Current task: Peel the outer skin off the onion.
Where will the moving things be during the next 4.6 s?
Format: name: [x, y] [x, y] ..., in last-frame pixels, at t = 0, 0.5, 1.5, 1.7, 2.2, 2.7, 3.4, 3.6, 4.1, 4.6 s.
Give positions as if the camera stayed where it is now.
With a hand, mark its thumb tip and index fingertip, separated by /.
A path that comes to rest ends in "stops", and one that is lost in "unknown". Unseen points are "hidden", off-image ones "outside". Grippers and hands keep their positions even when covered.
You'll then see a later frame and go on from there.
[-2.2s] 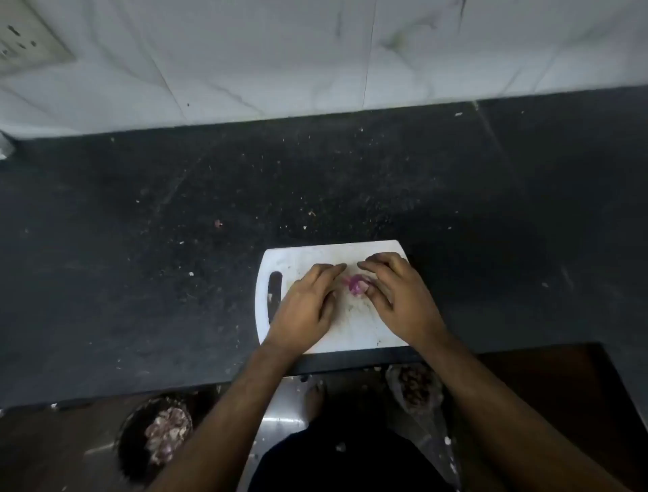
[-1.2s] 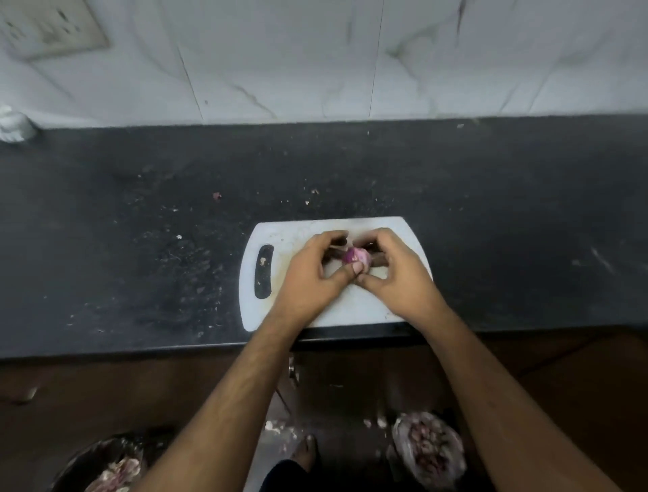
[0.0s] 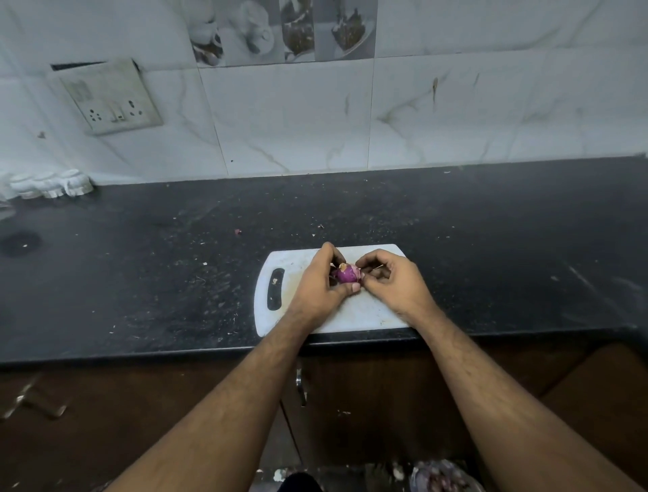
small red onion: [348, 274] [346, 272] [320, 266] [330, 272] [330, 275] [337, 284] [335, 278] stops
left hand: [359, 285]/[342, 268] [360, 286]/[347, 262] [318, 281]/[315, 258] [324, 289]/[330, 260] [334, 284]/[330, 267] [335, 288]/[338, 270] [329, 284]/[333, 264] [325, 280]/[330, 251] [327, 278]/[328, 258] [338, 282]/[331, 274]
right hand: [364, 279]/[357, 267] [351, 272]/[352, 268] [349, 281]/[345, 274] [345, 263]/[345, 255] [333, 268]/[336, 259] [348, 271]/[346, 273] [361, 268]/[356, 252] [336, 268]/[339, 264] [351, 267]/[347, 273] [345, 269]/[343, 274]

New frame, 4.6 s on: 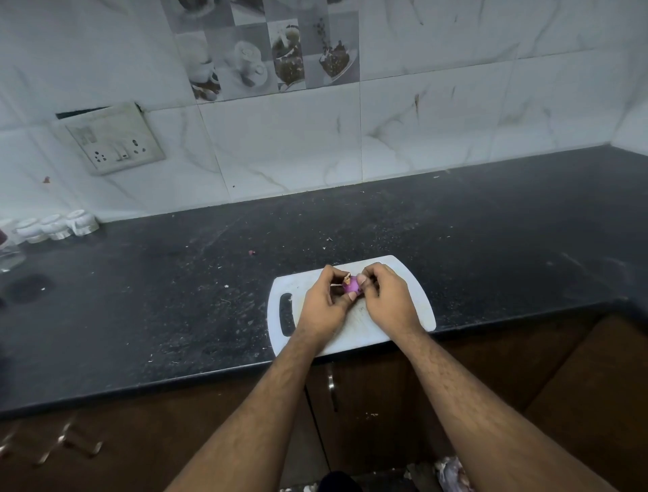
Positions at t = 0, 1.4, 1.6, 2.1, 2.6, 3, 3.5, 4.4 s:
right hand: [363, 276]/[361, 280] [379, 278]/[373, 279] [385, 285]/[372, 271] [363, 270]/[368, 288] [354, 270]/[361, 282] [370, 271]/[371, 284] [362, 277]/[360, 282] [368, 278]/[368, 283]

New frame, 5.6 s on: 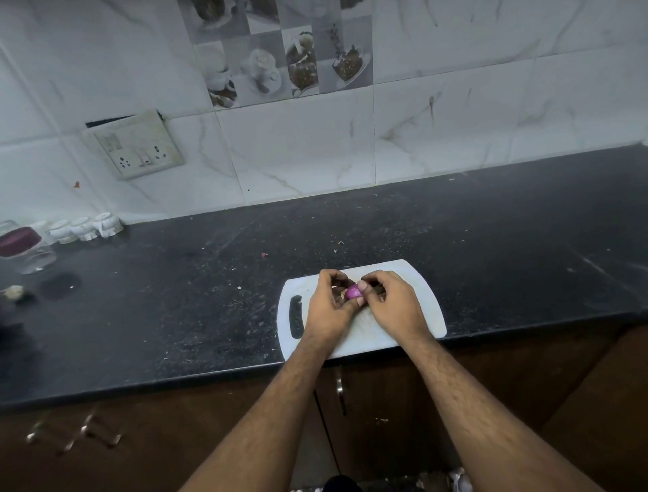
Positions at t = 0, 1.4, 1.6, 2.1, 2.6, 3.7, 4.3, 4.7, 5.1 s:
left hand: [363, 299]/[347, 281] [370, 295]/[356, 285] [366, 289]/[364, 282] [371, 297]/[367, 286] [362, 297]/[364, 281] [376, 304]/[363, 293] [366, 302]/[361, 286] [365, 307]/[354, 286] [373, 304]/[355, 287]
right hand: [363, 282]/[362, 281] [371, 280]/[370, 285] [370, 281]/[370, 287] [369, 281]/[370, 283] [373, 279]/[372, 286] [372, 280]/[374, 285] [373, 281]/[374, 285] [369, 282]/[368, 288] [364, 285]/[365, 286]

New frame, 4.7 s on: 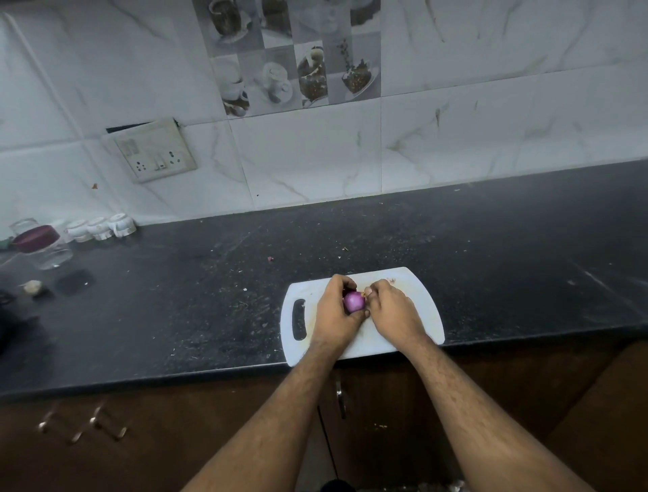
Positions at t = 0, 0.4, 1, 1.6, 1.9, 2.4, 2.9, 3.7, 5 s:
left hand: [366, 312]/[356, 291] [374, 309]/[357, 293] [372, 315]/[360, 296] [371, 315]/[353, 300] [370, 308]/[366, 291] [365, 303]/[362, 286] [366, 301]/[366, 287] [364, 314]/[367, 292] [363, 312]/[354, 305]
right hand: [370, 288]/[370, 294] [366, 290]/[366, 292] [371, 291]/[369, 298] [356, 291]/[363, 300] [366, 292]/[371, 299] [385, 280]/[381, 286] [383, 281]/[384, 284] [371, 290]/[371, 297] [369, 293]/[366, 302]

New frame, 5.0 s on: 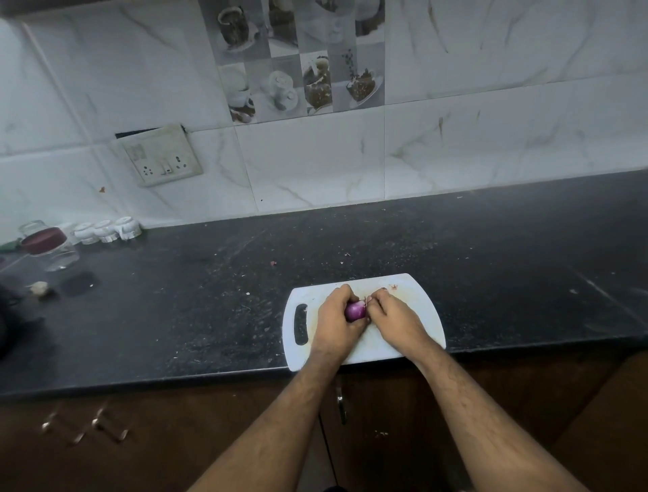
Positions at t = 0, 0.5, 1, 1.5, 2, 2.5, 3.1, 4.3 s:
left hand: [365, 318]/[356, 311] [374, 326]/[355, 304] [373, 322]/[358, 309] [368, 319]/[361, 305] [366, 312]/[359, 288] [370, 313]/[362, 296] [360, 308]/[347, 280] [370, 317]/[361, 297]
right hand: [370, 299]/[368, 308] [382, 289]/[378, 289] [374, 297]/[373, 306] [368, 297]/[370, 302] [394, 296]/[386, 286] [373, 297]/[369, 297] [375, 295]/[367, 294] [376, 295]/[372, 301]

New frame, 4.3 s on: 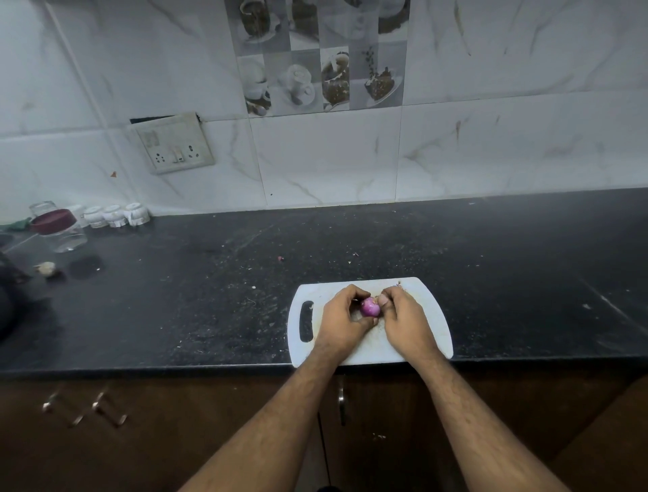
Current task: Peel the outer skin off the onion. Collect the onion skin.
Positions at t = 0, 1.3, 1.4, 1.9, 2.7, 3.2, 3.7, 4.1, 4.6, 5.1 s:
small red onion: [372, 307] [367, 299] [368, 299] [345, 294] [347, 292] [347, 286] stops
onion skin scraps: [386, 300] [386, 300] [388, 299] [397, 294] [401, 299] [401, 294] [402, 297] [402, 306] [403, 307] [396, 305]
left hand: [377, 319]/[369, 298] [360, 298]/[364, 288] [364, 299]/[365, 288] [348, 301]/[336, 285] [358, 299]/[339, 279] [360, 295]/[340, 275] [373, 292]/[344, 264] [397, 297]/[373, 271] [404, 300]/[374, 276] [409, 321]/[382, 285]
right hand: [384, 297]/[380, 303] [391, 304]/[385, 288] [378, 307]/[375, 294] [398, 296]/[394, 290] [420, 294]/[407, 283] [413, 290]/[401, 280] [413, 272]/[413, 271] [406, 270]/[387, 290] [422, 266]/[401, 277] [422, 272]/[436, 276]

